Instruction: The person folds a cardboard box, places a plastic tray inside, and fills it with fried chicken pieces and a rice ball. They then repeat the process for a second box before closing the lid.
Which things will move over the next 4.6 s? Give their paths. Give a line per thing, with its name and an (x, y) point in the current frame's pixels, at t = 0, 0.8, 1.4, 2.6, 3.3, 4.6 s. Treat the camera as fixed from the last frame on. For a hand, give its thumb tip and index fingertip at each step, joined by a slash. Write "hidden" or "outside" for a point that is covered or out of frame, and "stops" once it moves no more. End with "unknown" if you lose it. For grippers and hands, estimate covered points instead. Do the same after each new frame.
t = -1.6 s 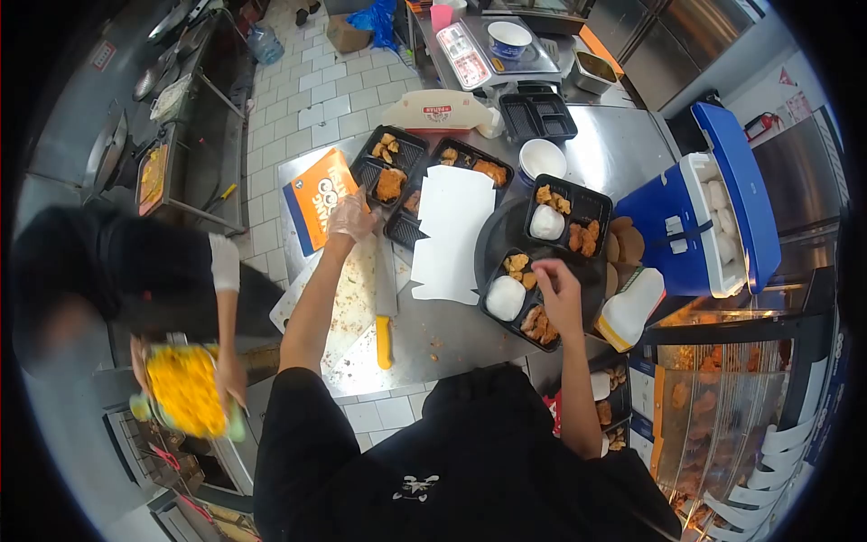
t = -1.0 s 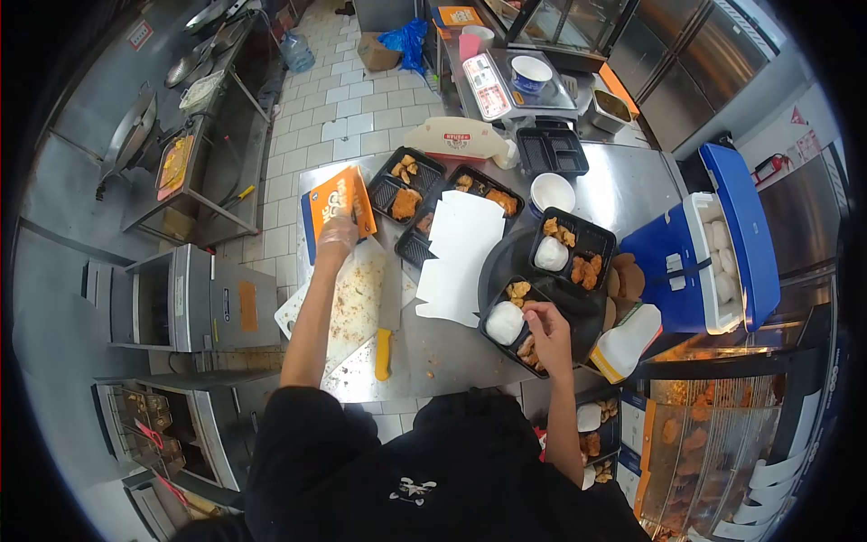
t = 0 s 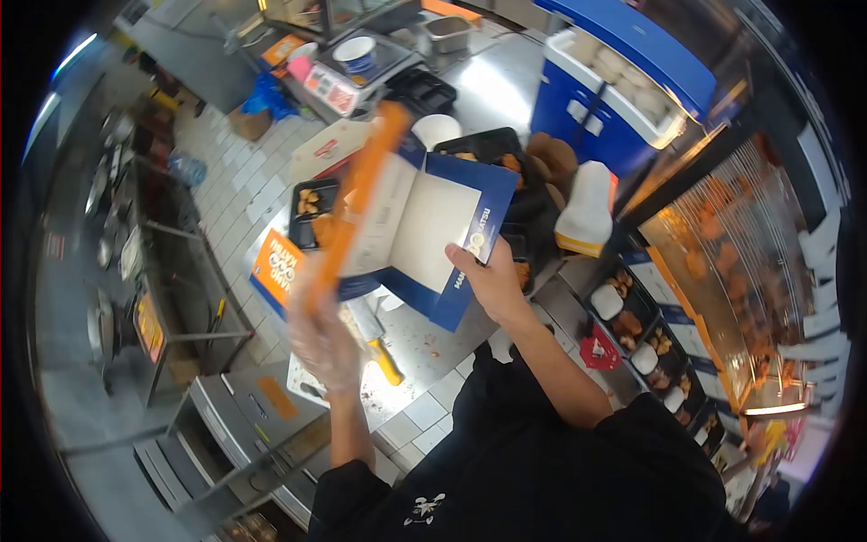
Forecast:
orange and blue cardboard box: (410, 224) (640, 355) (613, 391) (360, 366) (391, 344) (419, 334)
black plastic tray with chicken and rice: (520, 264) (520, 264) (520, 264) (488, 263) (500, 283) (432, 349)
left hand: (339, 291)/(316, 265) (577, 328)/(575, 314) (558, 372)/(548, 366) (328, 398)/(325, 381) (357, 363)/(356, 347) (390, 362)/(380, 338)
right hand: (450, 252)/(451, 236) (647, 383)/(690, 382) (646, 418)/(653, 414) (534, 263)/(538, 267) (551, 265)/(554, 275) (473, 324)/(478, 318)

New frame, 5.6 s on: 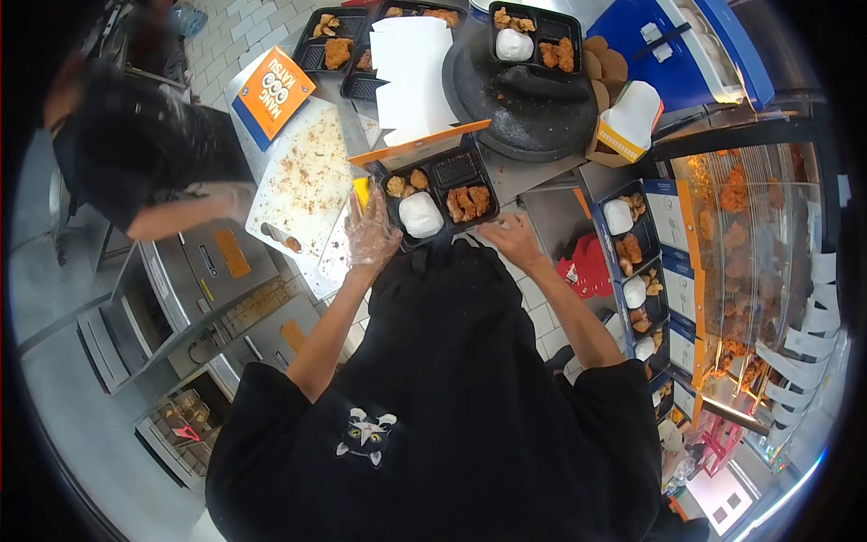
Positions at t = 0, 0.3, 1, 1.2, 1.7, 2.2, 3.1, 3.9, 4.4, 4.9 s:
orange and blue cardboard box: (431, 182) (429, 185) (429, 181) (429, 181) (430, 179) (432, 176) (436, 157) (439, 167) (441, 185) (434, 180)
left hand: (395, 233)/(377, 190) (392, 232)/(376, 192) (390, 230)/(378, 219) (384, 225)/(379, 218) (387, 222)/(382, 215) (388, 222)/(382, 219) (377, 219)/(375, 213) (395, 220)/(392, 227) (401, 221)/(392, 217) (390, 217)/(381, 216)
right hand: (489, 237)/(476, 226) (434, 257)/(420, 253) (496, 207)/(496, 202) (493, 207)/(494, 201) (493, 207)/(493, 199) (495, 209)/(492, 197) (498, 199)/(502, 189) (493, 181)/(497, 182) (505, 196)/(505, 195) (509, 207)/(507, 202)

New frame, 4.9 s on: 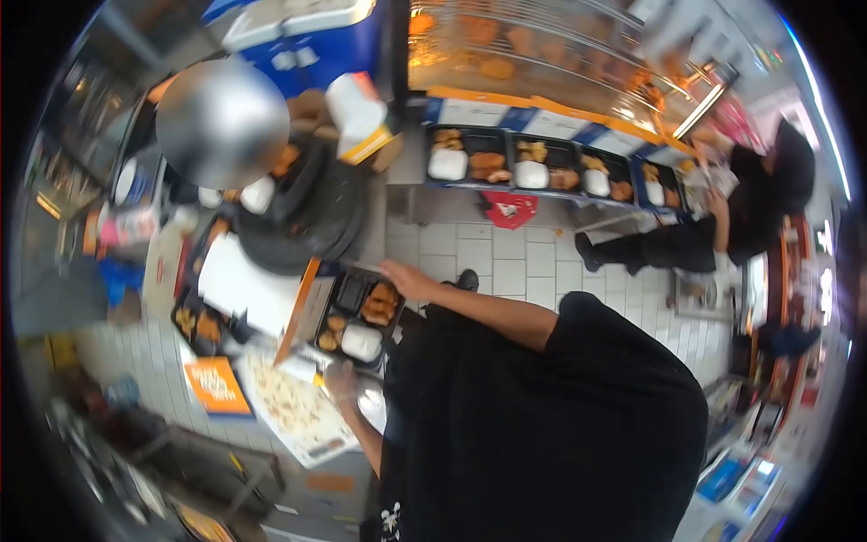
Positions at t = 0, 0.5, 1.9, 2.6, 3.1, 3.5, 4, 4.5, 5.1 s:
orange and blue cardboard box: (339, 316) (423, 249) (543, 178) (621, 172) (622, 161) stops
black plastic tray with chicken and rice: (359, 318) (431, 265) (540, 194) (615, 186) (618, 176) stops
left hand: (353, 364)/(349, 369) (388, 305)/(379, 309) (500, 206)/(492, 209) (586, 184)/(579, 187) (587, 181)/(577, 182) (496, 216)/(491, 226) (290, 370)/(294, 371) (233, 377)/(217, 385) (226, 371)/(213, 385)
right hand: (384, 272)/(382, 270) (486, 237)/(483, 233) (588, 194)/(583, 195) (654, 197)/(650, 203) (631, 208)/(632, 212) (584, 222)/(579, 233) (353, 266)/(353, 266) (258, 359)/(259, 359) (286, 361)/(289, 360)

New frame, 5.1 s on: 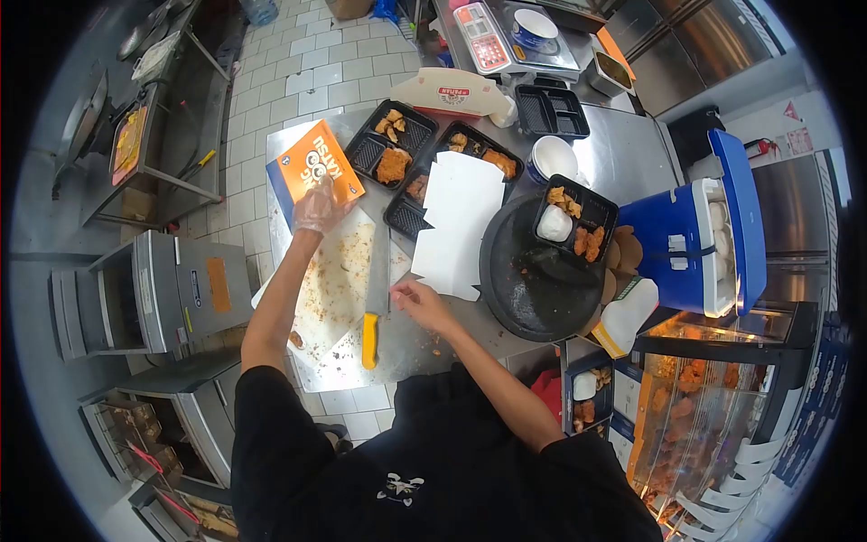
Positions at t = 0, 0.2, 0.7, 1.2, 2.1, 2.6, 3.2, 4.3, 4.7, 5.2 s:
orange and blue cardboard box: (314, 171) (312, 173) (307, 174) (372, 278) (530, 340) (512, 408) (532, 404) (343, 295) (360, 259) (413, 297)
black plastic tray with chicken and rice: (573, 221) (573, 221) (573, 221) (573, 221) (573, 221) (573, 221) (573, 221) (574, 211) (576, 216) (567, 242)
left hand: (352, 205)/(326, 182) (359, 197)/(336, 180) (308, 193)/(305, 174) (339, 343)/(335, 321) (485, 330)/(483, 313) (496, 394)/(495, 379) (497, 394)/(493, 390) (312, 339)/(291, 304) (318, 302)/(292, 264) (361, 321)/(358, 290)
right hand: (394, 297)/(392, 294) (390, 302)/(389, 299) (384, 302)/(386, 295) (379, 271)/(425, 229) (559, 417)/(597, 414) (540, 453)/(551, 448) (540, 456)/(547, 443) (605, 233)/(606, 231) (610, 235)/(615, 231) (607, 256)/(601, 251)

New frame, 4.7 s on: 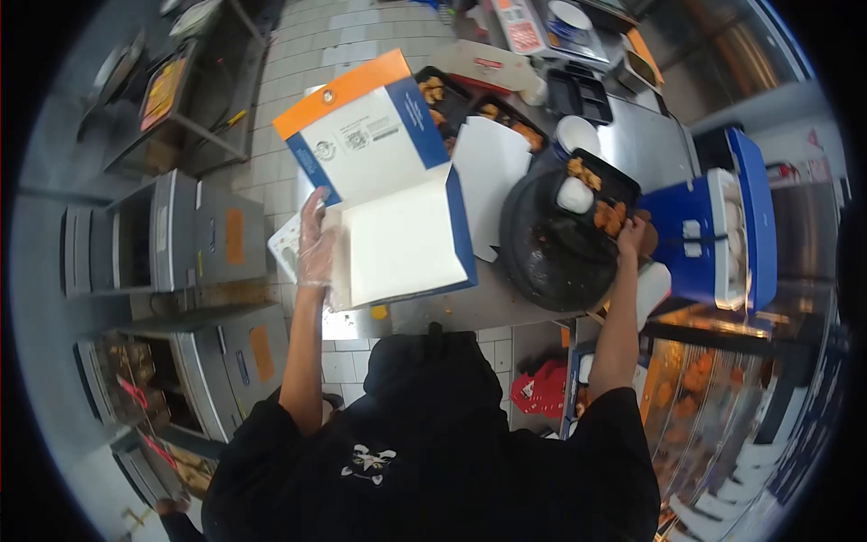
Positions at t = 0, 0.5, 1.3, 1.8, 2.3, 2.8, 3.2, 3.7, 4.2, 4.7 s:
orange and blue cardboard box: (386, 196) (435, 249) (428, 256) (432, 262) (447, 247) (450, 281) (453, 296) stops
black plastic tray with chicken and rice: (596, 195) (586, 214) (580, 204) (569, 226) (422, 298) (446, 302) (448, 311) stops
left hand: (340, 229)/(320, 192) (378, 264)/(379, 231) (371, 276)/(374, 245) (379, 277)/(380, 248) (391, 267)/(399, 253) (396, 282)/(409, 260) (390, 312)/(405, 280) (396, 322)/(403, 284) (400, 315)/(405, 280) (405, 328)/(409, 283)
right hand: (628, 218)/(632, 215) (624, 234)/(618, 229) (616, 208)/(607, 207) (611, 225)/(602, 216) (470, 285)/(465, 277) (496, 293)/(498, 297) (498, 331)/(502, 308) (488, 353)/(501, 316) (459, 342)/(466, 308) (442, 342)/(448, 311)

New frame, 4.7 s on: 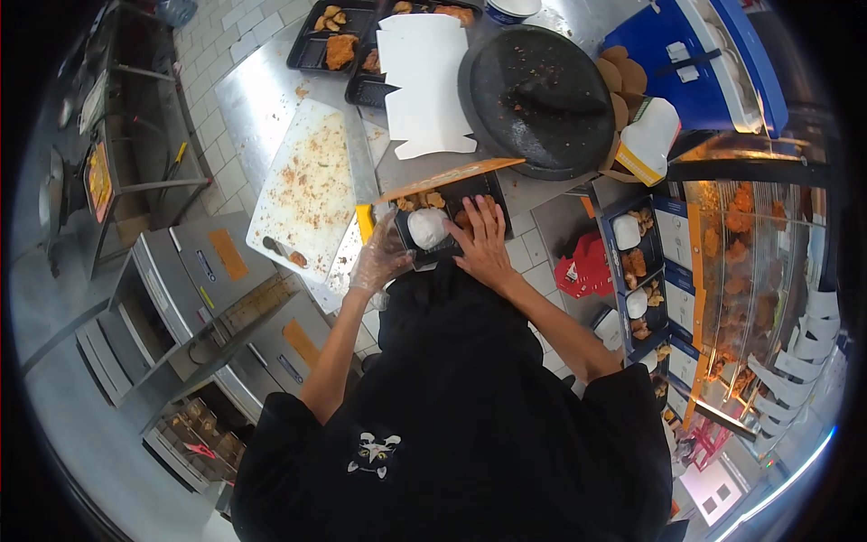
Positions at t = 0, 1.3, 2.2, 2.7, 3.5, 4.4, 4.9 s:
orange and blue cardboard box: (447, 206) (473, 207) (671, 325) (675, 318) (675, 318) (675, 318) hidden
black plastic tray with chicken and rice: (448, 220) (470, 229) (655, 323) (654, 318) (654, 318) hidden hidden
left hand: (410, 260)/(393, 211) (399, 234)/(392, 234) (654, 285)/(654, 279) (662, 280)/(660, 273) (414, 162)/(407, 147) (294, 73)/(304, 79) (274, 290)/(288, 283)
right hand: (455, 258)/(445, 223) (533, 236)/(525, 229) (651, 366)/(641, 358) (646, 360)/(633, 360) (504, 261)/(504, 244) (370, 168)/(368, 149) (385, 290)/(388, 289)

